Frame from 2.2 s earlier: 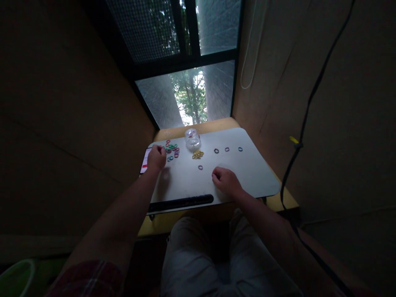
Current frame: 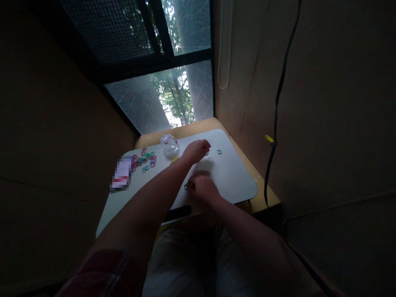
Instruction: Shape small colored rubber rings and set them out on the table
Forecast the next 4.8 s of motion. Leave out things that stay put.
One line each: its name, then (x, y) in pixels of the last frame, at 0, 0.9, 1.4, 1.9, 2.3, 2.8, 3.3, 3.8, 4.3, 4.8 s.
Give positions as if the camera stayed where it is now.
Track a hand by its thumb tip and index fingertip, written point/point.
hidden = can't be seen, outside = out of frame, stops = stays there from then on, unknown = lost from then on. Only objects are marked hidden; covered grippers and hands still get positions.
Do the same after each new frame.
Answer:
left hand: (207, 150)/(208, 148) (185, 181)/(186, 180) (178, 187)/(177, 178) (178, 185)/(179, 184) (181, 185)/(183, 184) stops
right hand: (188, 186)/(189, 185) (192, 183)/(188, 183) (194, 181)/(190, 179) (187, 183)/(186, 178) (185, 186)/(184, 184) (186, 185)/(187, 185) stops

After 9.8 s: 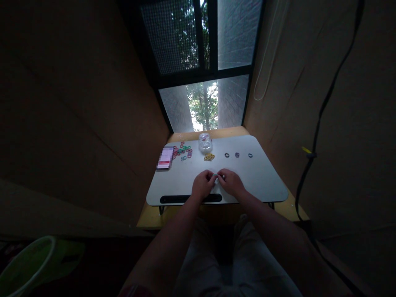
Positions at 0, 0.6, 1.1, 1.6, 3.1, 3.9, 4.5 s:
green rubber ring: (217, 175) (208, 170) hidden hidden (211, 169) stops
left hand: (216, 176)/(213, 179) (208, 170)/(208, 170) (211, 173)/(212, 170) (212, 173)/(214, 170) (191, 164)/(188, 160) (188, 161)/(180, 157) (187, 161)/(181, 157)

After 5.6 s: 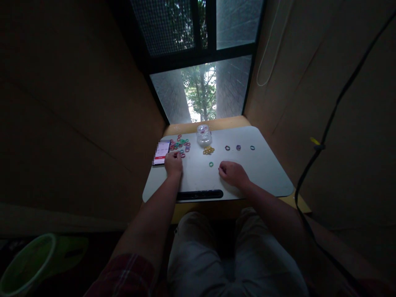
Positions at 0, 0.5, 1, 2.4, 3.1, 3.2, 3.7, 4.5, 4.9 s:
pink rubber ring: (176, 154) (182, 157) (198, 166) (220, 171) stops
left hand: (178, 153)/(179, 153) (183, 157)/(185, 156) (197, 166)/(198, 166) (218, 173)/(217, 173) stops

